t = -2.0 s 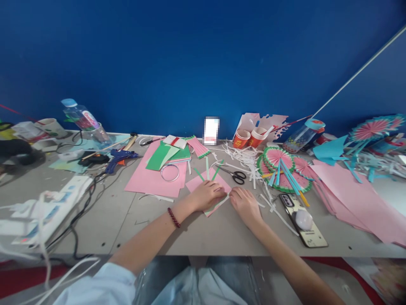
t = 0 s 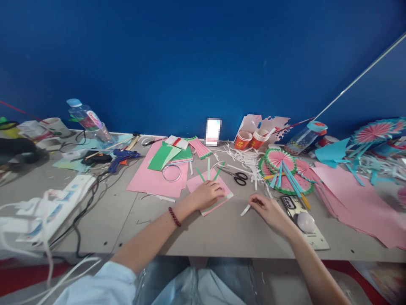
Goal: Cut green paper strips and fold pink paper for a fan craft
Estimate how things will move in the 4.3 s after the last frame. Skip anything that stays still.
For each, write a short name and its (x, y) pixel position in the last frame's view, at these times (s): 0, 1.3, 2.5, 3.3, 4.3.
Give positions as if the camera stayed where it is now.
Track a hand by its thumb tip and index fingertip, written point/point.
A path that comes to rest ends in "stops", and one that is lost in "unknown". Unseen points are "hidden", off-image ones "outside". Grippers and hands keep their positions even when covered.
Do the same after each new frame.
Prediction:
green paper strip: (200, 175) (200, 175) (200, 175) (200, 175) (208, 183)
left hand: (220, 196)/(224, 197) (222, 197)/(225, 196) (223, 198)/(225, 198) (223, 195)/(226, 197) (200, 176)/(207, 175)
right hand: (251, 203)/(249, 204) (230, 196)/(228, 199) (231, 194)/(226, 197) (250, 190)/(244, 190) (216, 174)/(213, 174)

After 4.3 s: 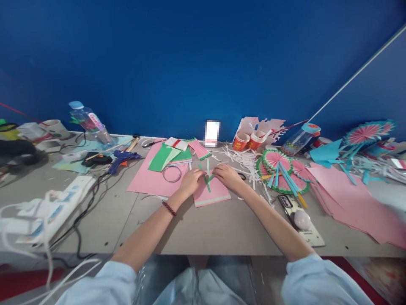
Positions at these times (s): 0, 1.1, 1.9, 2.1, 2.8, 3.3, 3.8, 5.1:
green paper strip: (212, 177) (209, 194) (205, 197) (205, 200) stops
green paper strip: (207, 183) (208, 174) stops
left hand: (199, 176)/(207, 175) (198, 195)/(202, 196) (196, 203)/(199, 206) (195, 204)/(199, 206) (195, 203)/(198, 206) (195, 204)/(198, 206) (194, 204)/(199, 205) (195, 207)/(199, 207)
right hand: (215, 175)/(212, 174) (214, 198)/(216, 199) (211, 198)/(214, 203) (212, 200)/(214, 204) (211, 202)/(212, 207) stops

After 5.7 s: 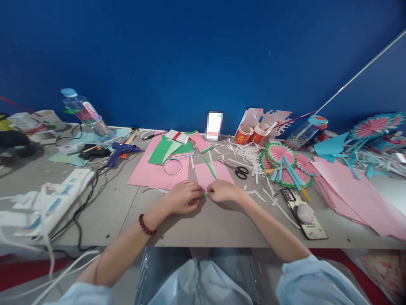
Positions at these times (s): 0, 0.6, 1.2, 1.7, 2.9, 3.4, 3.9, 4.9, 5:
right hand: (211, 195)/(211, 200) (211, 195)/(210, 199) (210, 194)/(212, 196) (213, 194)/(216, 198) (213, 193)/(216, 197) (215, 193)/(216, 197) (218, 191)/(221, 195) stops

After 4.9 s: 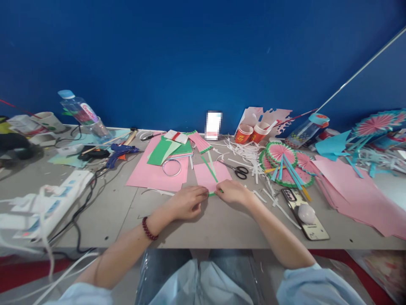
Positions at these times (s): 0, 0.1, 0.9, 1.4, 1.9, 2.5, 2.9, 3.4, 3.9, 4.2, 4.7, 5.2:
left hand: (199, 205)/(210, 199) (200, 206)/(210, 199) (204, 208)/(212, 199) (203, 207)/(212, 200) (203, 207)/(213, 200) (207, 210)/(215, 199) (207, 210)/(215, 199) (207, 210)/(215, 199) (207, 209)/(215, 198) (207, 209)/(215, 198) (207, 210)/(215, 199) (211, 208)/(211, 205)
right hand: (218, 191)/(219, 195) (218, 191)/(219, 194) (217, 192)/(220, 194) (219, 191)/(222, 196) (219, 193)/(222, 196) (219, 193)/(223, 196) (220, 193)/(224, 196) (223, 192)/(228, 197) stops

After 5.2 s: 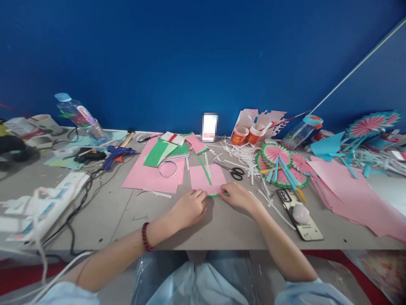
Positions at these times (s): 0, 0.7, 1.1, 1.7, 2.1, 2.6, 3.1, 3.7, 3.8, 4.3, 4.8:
left hand: (206, 209)/(207, 206) (215, 215)/(219, 203) (215, 215)/(219, 200) (215, 215)/(219, 200) (215, 214)/(219, 199) (214, 213)/(219, 198) (214, 214)/(219, 198) (212, 214)/(217, 200) (210, 215)/(214, 201) (204, 217)/(208, 201) (204, 217)/(206, 201)
right hand: (221, 194)/(225, 198) (223, 194)/(226, 199) (223, 192)/(227, 197) (224, 192)/(228, 198) (224, 192)/(228, 197) (224, 191)/(233, 196) (237, 181)/(236, 185) (227, 209)/(219, 195) stops

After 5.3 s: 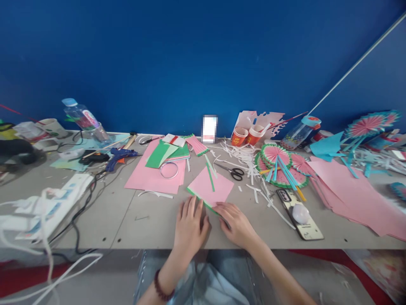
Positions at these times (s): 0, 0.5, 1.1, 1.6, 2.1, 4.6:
green paper strip: (202, 200) (202, 194) (201, 191) (202, 189) (202, 193) (209, 200)
left hand: (203, 216)/(203, 201) (205, 218)/(208, 205) (209, 221)/(213, 205) (203, 220)/(209, 202) (206, 219)/(209, 208) (212, 184)/(214, 184)

